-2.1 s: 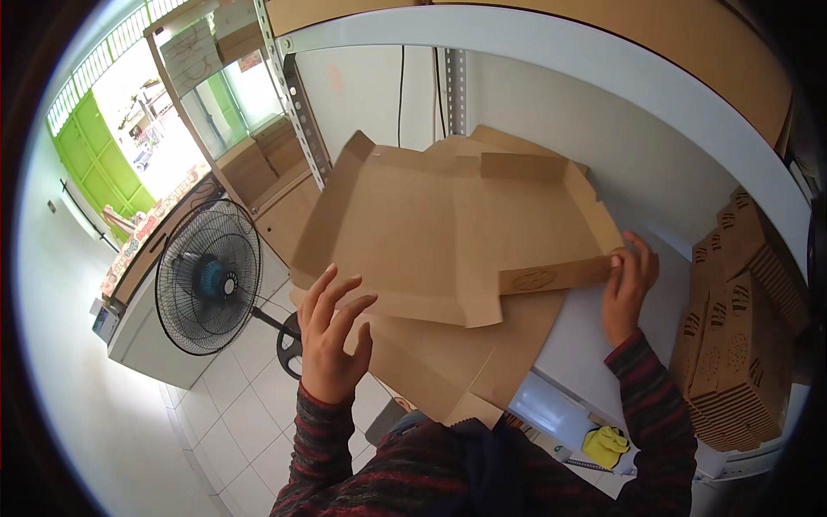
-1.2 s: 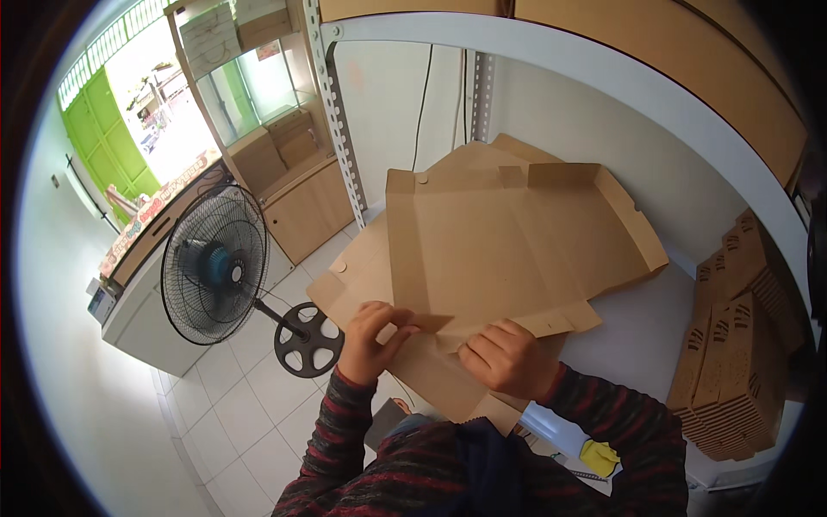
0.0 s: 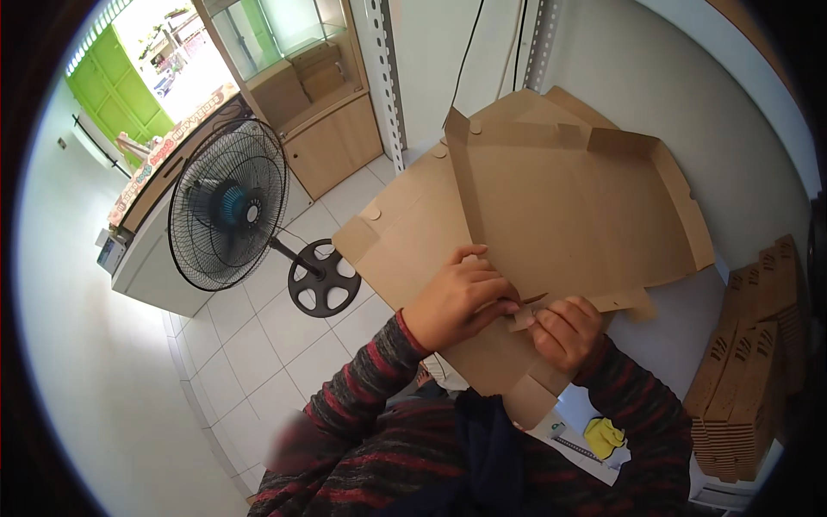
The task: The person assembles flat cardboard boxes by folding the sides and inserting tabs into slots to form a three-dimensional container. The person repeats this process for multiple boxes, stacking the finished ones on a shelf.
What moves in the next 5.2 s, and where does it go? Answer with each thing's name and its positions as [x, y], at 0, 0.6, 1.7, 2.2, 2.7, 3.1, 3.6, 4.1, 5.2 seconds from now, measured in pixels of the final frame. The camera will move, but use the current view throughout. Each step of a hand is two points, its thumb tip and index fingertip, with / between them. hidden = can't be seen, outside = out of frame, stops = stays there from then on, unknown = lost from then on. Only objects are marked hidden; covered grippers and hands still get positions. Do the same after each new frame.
left hand: [509, 310]/[511, 301] [499, 313]/[513, 302] [492, 313]/[507, 300] [498, 323]/[508, 307] [499, 314]/[502, 305] [501, 310]/[501, 298] [507, 312]/[499, 305] [446, 290]/[444, 272] [543, 313]/[552, 308]
right hand: [535, 322]/[542, 329] [530, 326]/[536, 330] [523, 326]/[530, 328] [527, 314]/[530, 307] [521, 315]/[530, 309] [528, 309]/[533, 307] [521, 314]/[521, 302] [614, 322]/[628, 268] [603, 293]/[614, 288]

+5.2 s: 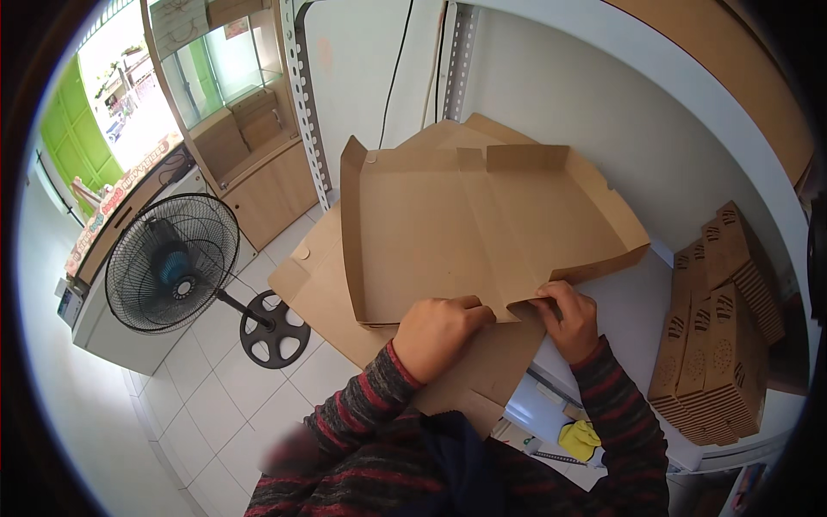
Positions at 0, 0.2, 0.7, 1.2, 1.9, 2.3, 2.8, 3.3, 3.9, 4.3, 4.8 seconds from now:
brown donut-print cardboard box: [485, 233] [490, 233] [481, 210] [486, 208] [478, 208] [482, 208] [482, 209] [486, 213] [527, 251] [524, 219] [504, 205]
left hand: [475, 328]/[485, 322] [484, 334]/[495, 328] [494, 327]/[496, 319] [487, 312]/[486, 306] [481, 313]/[487, 308] [481, 316]/[492, 307] [479, 327]/[496, 319] [487, 333]/[490, 327] [491, 360]/[492, 357] [410, 313]/[412, 279] [384, 255]/[361, 216]
right hand: [536, 300]/[545, 292] [542, 300]/[555, 290] [511, 331]/[514, 322] [512, 326]/[510, 320] [515, 331]/[513, 328] [512, 335]/[514, 331] [515, 337]/[511, 328] [511, 323]/[532, 320] [598, 260]/[574, 247] [623, 245]/[606, 220] [559, 292]/[567, 256]

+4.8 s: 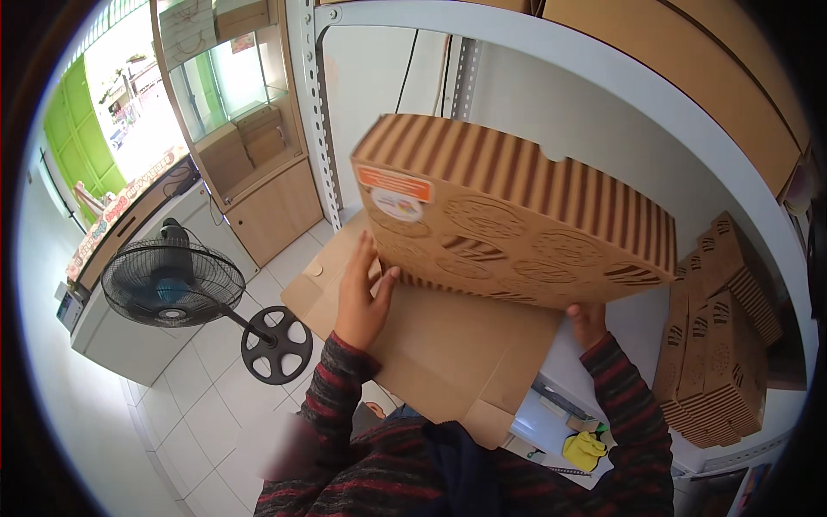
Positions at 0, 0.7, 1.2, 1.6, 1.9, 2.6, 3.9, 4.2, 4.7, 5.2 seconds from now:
brown donut-print cardboard box: [510, 226] [503, 251] [441, 248] [442, 239] [447, 238] [518, 222] [509, 228] [517, 228] stops
left hand: [397, 273]/[374, 236] [477, 371]/[388, 251] [446, 314]/[426, 295] [392, 312]/[361, 293] [443, 344]/[453, 334] [497, 325]/[495, 316] [476, 345]/[495, 327] stops
right hand: [562, 307]/[569, 273] [487, 408]/[481, 340] [489, 395]/[483, 346] [507, 354]/[502, 342] [511, 353]/[505, 341] [519, 351]/[514, 339] [519, 353]/[522, 353] [519, 351]/[529, 359] [518, 353]/[525, 357] [516, 351]/[518, 347]

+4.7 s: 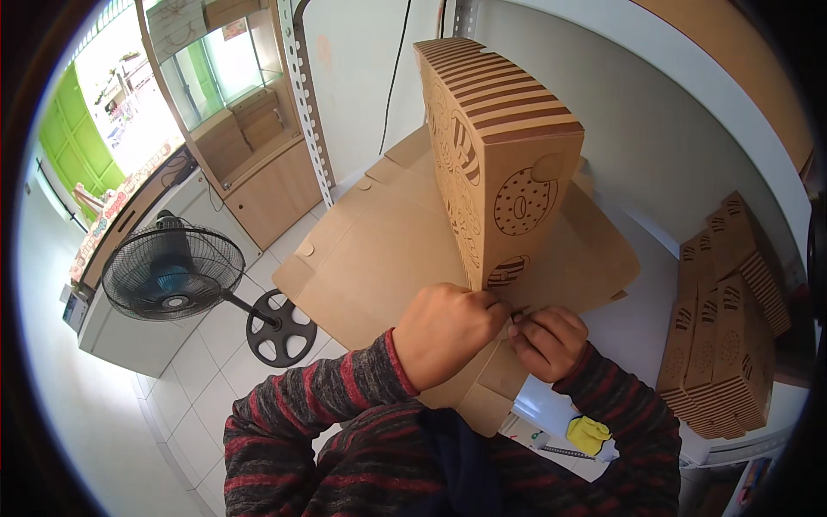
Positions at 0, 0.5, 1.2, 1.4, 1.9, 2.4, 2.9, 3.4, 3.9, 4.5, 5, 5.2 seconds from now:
brown donut-print cardboard box: [519, 200] [514, 199] [490, 203] [494, 207] [500, 200] [505, 204] [510, 200] [511, 196] [477, 207] [441, 210] [421, 198] [420, 194]
left hand: [478, 325]/[497, 307] [472, 323]/[494, 302] [458, 330]/[476, 312] [455, 333]/[475, 316] [464, 329]/[470, 312] [467, 326]/[479, 303] [467, 331]/[478, 313] [467, 336]/[476, 316] [410, 301]/[411, 296] [444, 325]/[449, 307] [481, 300]/[487, 297] [478, 298]/[484, 295]
right hand: [517, 334]/[524, 338] [516, 332]/[517, 328] [499, 331]/[499, 318] [497, 329]/[503, 309] [501, 337]/[498, 329] [496, 329]/[501, 322] [489, 327]/[495, 316] [493, 322]/[494, 313] [519, 345]/[523, 293] [550, 318]/[540, 313] [534, 315]/[532, 297] [520, 332]/[526, 323]

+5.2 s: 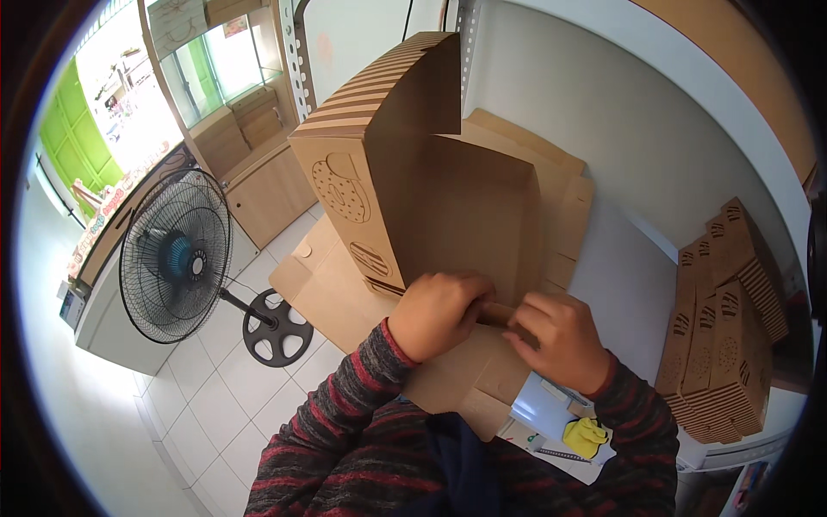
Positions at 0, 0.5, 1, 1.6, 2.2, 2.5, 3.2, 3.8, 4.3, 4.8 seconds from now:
brown donut-print cardboard box: [420, 196] [413, 194] [410, 195] [412, 195] [412, 191] [417, 199] [432, 206] [442, 208] [469, 215] [465, 210]
left hand: [477, 302]/[483, 299] [474, 298]/[480, 296] [478, 299]/[486, 297] [479, 311]/[484, 305] [478, 313]/[486, 303] [480, 321]/[492, 309] [455, 376]/[429, 358] [390, 349]/[380, 327] [362, 335]/[352, 319] [355, 209]/[341, 182]
right hand: [519, 337]/[525, 328] [501, 331]/[500, 325] [501, 329]/[507, 327] [502, 327]/[506, 324] [505, 312]/[517, 306] [502, 327]/[513, 325] [538, 277]/[552, 251] [573, 261]/[574, 235] [568, 314]/[565, 304] [569, 271]/[593, 263]

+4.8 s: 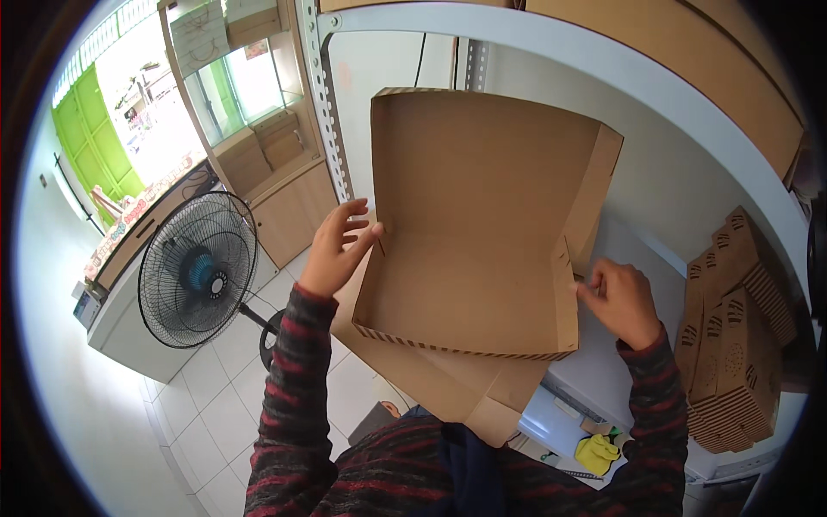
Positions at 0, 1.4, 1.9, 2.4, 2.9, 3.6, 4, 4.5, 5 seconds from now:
brown donut-print cardboard box: [478, 230] [475, 282] [474, 286] [502, 263] [510, 263] [514, 267] [517, 268] [520, 264] [524, 269]
left hand: [377, 229]/[364, 204] [382, 245]/[387, 220] [388, 367]/[376, 280] [420, 336]/[406, 295] [432, 338]/[429, 327] [430, 337]/[429, 328] [413, 317]/[409, 292] [450, 308]/[428, 288] [445, 320]/[417, 283]
right hand: [577, 287]/[599, 278] [572, 281]/[580, 252] [556, 384]/[556, 287] [511, 353]/[504, 286] [506, 332]/[514, 282] [497, 339]/[508, 292] [496, 343]/[503, 301] [497, 356]/[509, 298] [606, 280]/[606, 266]

